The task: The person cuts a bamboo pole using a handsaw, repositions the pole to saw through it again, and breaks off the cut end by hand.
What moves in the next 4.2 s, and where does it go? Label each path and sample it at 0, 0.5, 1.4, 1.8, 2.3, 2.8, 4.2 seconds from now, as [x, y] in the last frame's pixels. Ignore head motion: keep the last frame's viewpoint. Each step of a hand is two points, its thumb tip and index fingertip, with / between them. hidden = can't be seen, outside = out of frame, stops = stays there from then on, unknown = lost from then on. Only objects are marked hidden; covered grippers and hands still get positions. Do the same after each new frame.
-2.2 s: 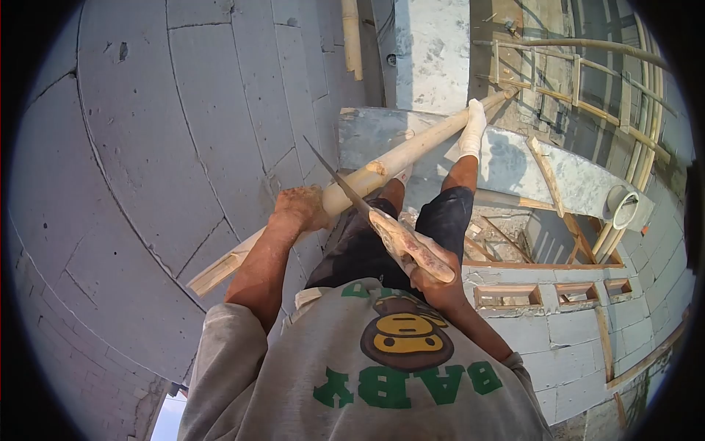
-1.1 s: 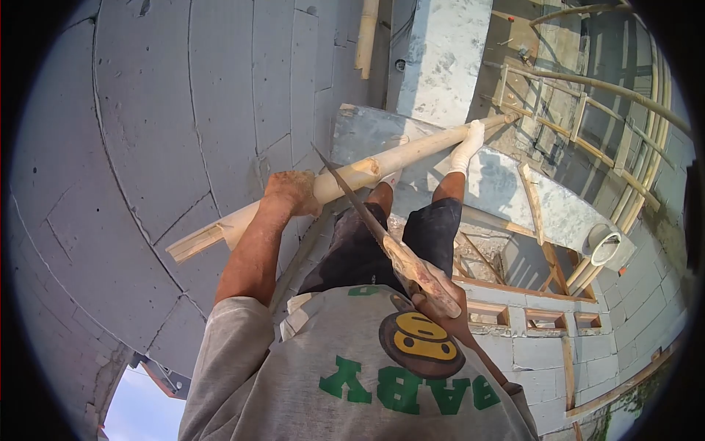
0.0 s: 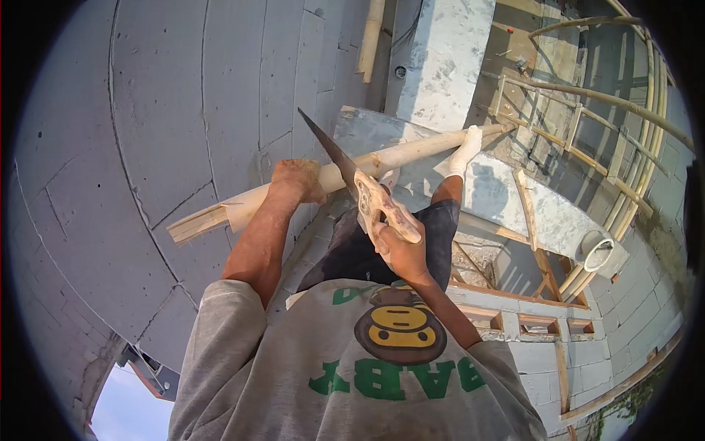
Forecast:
handsaw with wooden handle: [361, 185] [362, 188] [375, 215] [368, 198] [388, 228] [391, 232] [399, 207]
right hand: [385, 238]/[383, 222] [384, 246]/[383, 230] [396, 263]/[403, 239] [388, 248]/[393, 221] [406, 280]/[410, 250] [409, 279]/[412, 248] [422, 247]/[421, 219]

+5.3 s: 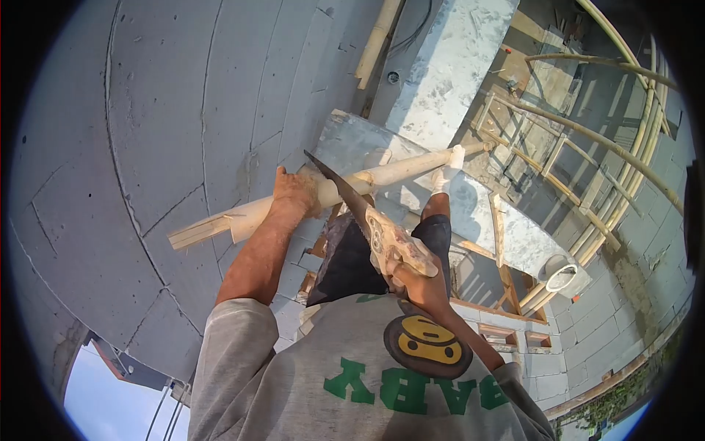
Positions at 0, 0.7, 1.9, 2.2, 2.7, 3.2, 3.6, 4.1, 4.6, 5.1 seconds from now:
handsaw with wooden handle: [372, 218] [493, 217] [535, 224] [509, 220] [533, 235] [506, 227] [521, 217] [535, 198] [529, 205] [489, 203]
long bamboo pole: [386, 174] [389, 182] [359, 253] [359, 253] [359, 253] [372, 208] [395, 206] [399, 187] [396, 181] [396, 181]
short notched bamboo piece: hidden hidden hidden hidden hidden hidden [284, 262] [319, 283] [285, 263] [316, 281]
left hand: [312, 209]/[308, 184] [290, 210]/[289, 188] [343, 227]/[283, 207] unknown
right hand: [402, 263]/[401, 243] [503, 267]/[507, 239] [536, 264]/[549, 235] [509, 252]/[521, 224] [531, 270]/[543, 246] [509, 266]/[521, 238] [527, 250]/[535, 221] [547, 231]/[551, 203] [540, 239]/[545, 211] [505, 230]/[507, 208]

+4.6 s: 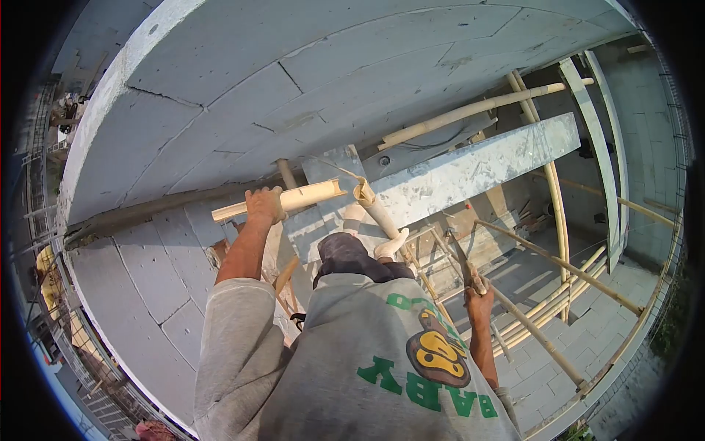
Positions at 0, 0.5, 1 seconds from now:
handsaw with wooden handle: [468, 268] [449, 253] [451, 271]
short notched bamboo piece: [280, 201] [278, 237] [296, 206]
left hand: [288, 217]/[279, 198] [278, 257]/[270, 235] [301, 220]/[297, 197]
right hand: [467, 289]/[474, 277] [451, 272]/[457, 261] [447, 293]/[456, 283]

